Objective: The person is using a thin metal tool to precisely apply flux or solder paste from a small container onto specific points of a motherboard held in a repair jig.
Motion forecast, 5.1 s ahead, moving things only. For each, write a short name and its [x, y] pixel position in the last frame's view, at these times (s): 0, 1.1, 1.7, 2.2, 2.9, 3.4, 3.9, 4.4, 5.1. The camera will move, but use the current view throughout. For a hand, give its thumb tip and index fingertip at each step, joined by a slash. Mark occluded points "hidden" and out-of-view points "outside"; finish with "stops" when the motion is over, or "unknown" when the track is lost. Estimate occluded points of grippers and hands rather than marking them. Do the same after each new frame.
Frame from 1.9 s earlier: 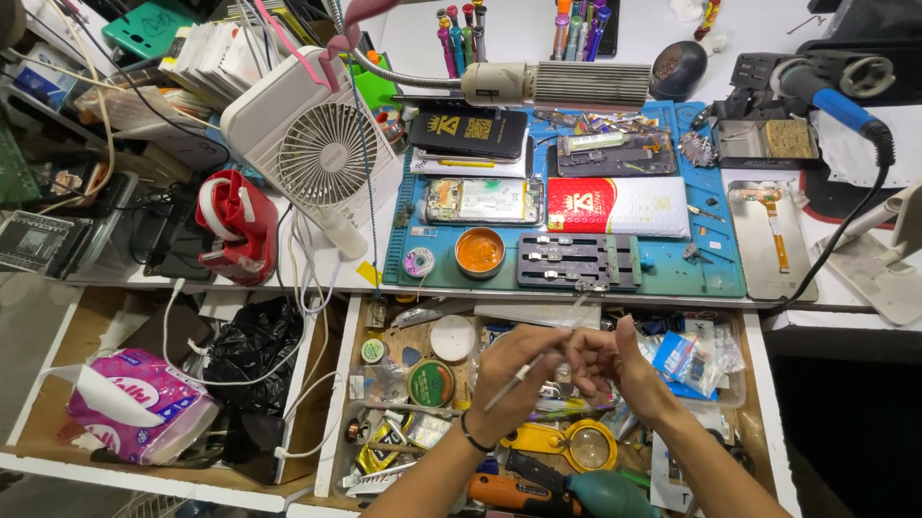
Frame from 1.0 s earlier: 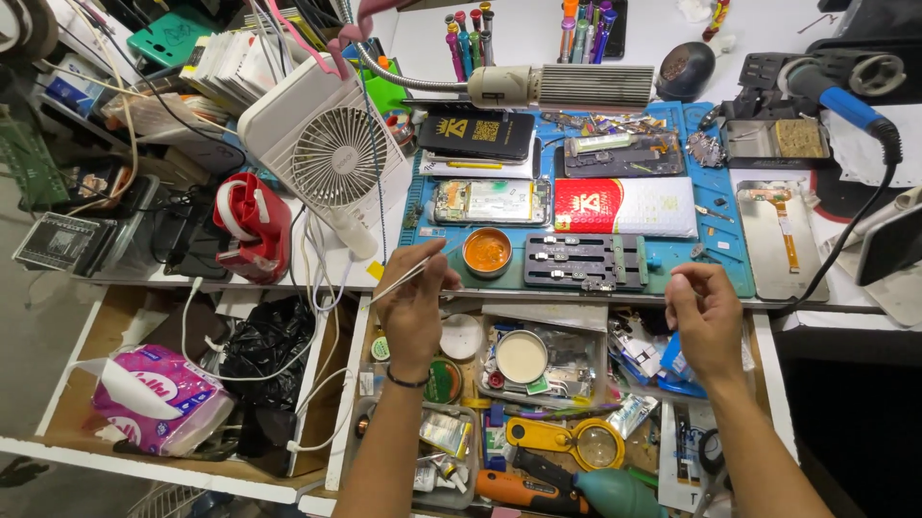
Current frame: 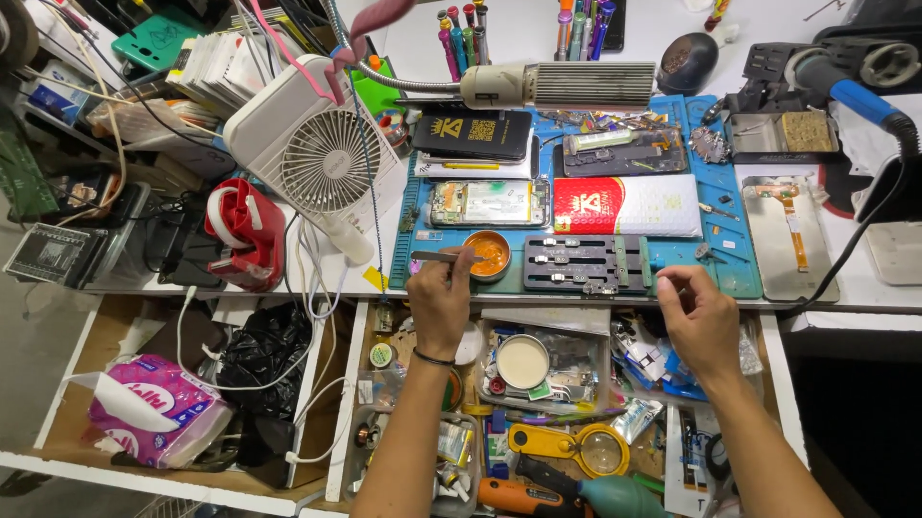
thin metal tweezers: [444, 258] [436, 250] [424, 261] [545, 298] [415, 255] [439, 233] [455, 252] [440, 249] [540, 294]
left hand: [470, 251]/[473, 262] [455, 243]/[464, 254] [448, 246]/[459, 251] [570, 290]/[573, 288] [437, 248]/[442, 254] [459, 229]/[467, 239] [476, 246]/[478, 248] [460, 241]/[467, 246] [565, 285]/[568, 283]
right hand: [664, 283]/[660, 279] [661, 284]/[658, 281] [661, 283]/[659, 279] [619, 299]/[621, 283] stops

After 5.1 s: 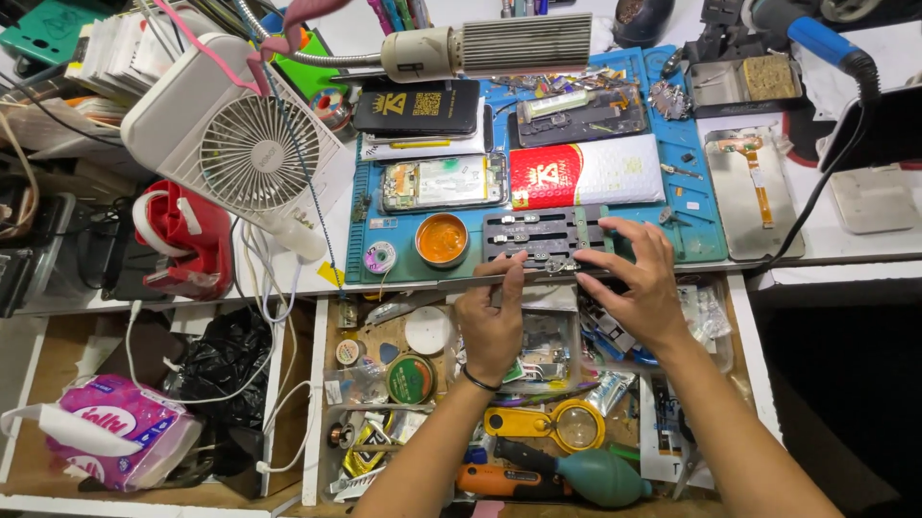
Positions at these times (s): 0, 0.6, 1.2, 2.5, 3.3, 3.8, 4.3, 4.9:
thin metal tweezers: [493, 279] [501, 280] [503, 280] [519, 296] [519, 296] [520, 295] [527, 298] [531, 297]
left hand: [517, 268]/[521, 265] [522, 268]/[525, 266] [525, 270]/[529, 268] [544, 287]/[546, 285] [542, 286]/[542, 287] [544, 284]/[545, 282] [550, 289]/[552, 289] [553, 291]/[555, 292]

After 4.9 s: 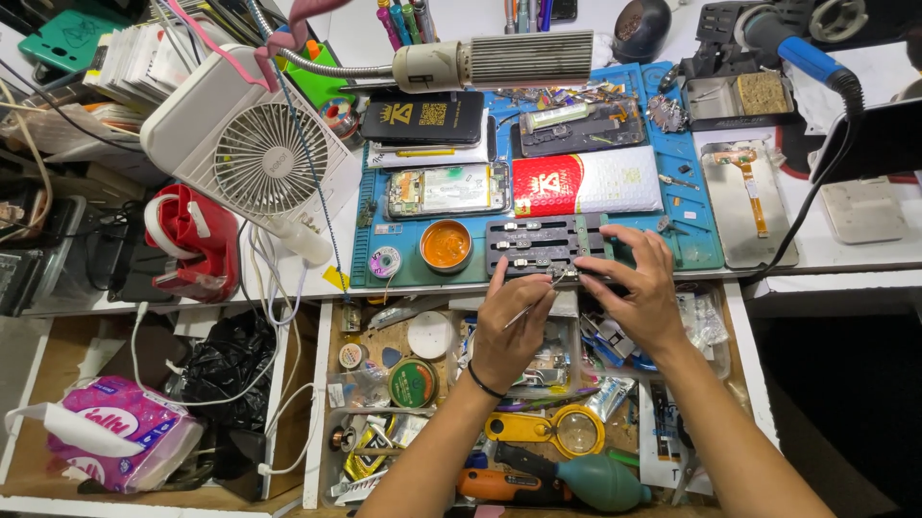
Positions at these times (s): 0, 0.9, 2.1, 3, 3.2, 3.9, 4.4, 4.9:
thin metal tweezers: [533, 301] [536, 303] [539, 306] [519, 303] [508, 292] [539, 298] [605, 285] [593, 297]
left hand: [555, 295]/[557, 297] [558, 291]/[559, 295] [560, 297]/[561, 299] [541, 290]/[543, 294] [510, 273]/[515, 276] [552, 291]/[559, 277] [574, 322]/[582, 290] [596, 331]/[601, 329]
right hand: [580, 276]/[576, 262] [581, 276]/[575, 262] [581, 277]/[576, 263] [581, 277]/[575, 262] [580, 277]/[577, 264] [570, 292]/[549, 301] [626, 265]/[608, 270] [585, 285]/[574, 288]

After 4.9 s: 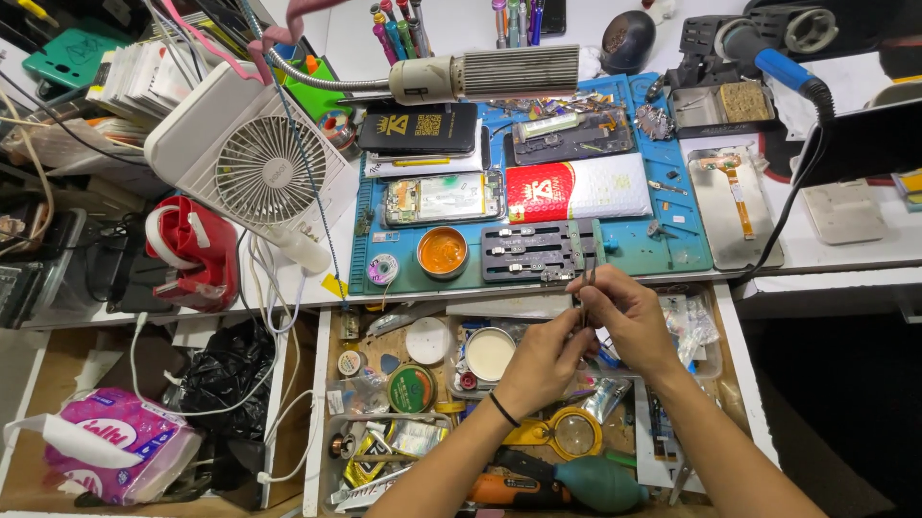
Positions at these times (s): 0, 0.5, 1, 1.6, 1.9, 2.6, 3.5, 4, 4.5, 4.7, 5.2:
thin metal tweezers: [586, 299] [586, 305] [572, 317] [563, 291] [594, 339] [570, 334] [600, 314] [598, 314] [598, 314] [598, 314] [615, 324]
left hand: [589, 332]/[594, 330] [607, 345]/[602, 361] [568, 309]/[566, 300] [506, 276]/[505, 286] [547, 296]/[535, 310] [572, 309]/[561, 322] [523, 291]/[536, 272] stops
right hand: [578, 287]/[567, 290] [583, 287]/[571, 309] [580, 305]/[572, 325] [579, 329]/[556, 279] [553, 324]/[544, 304] [573, 316]/[572, 337] [592, 311]/[589, 328] [590, 308]/[587, 327] [591, 308]/[588, 325] [590, 307]/[588, 326] [592, 309]/[595, 329]

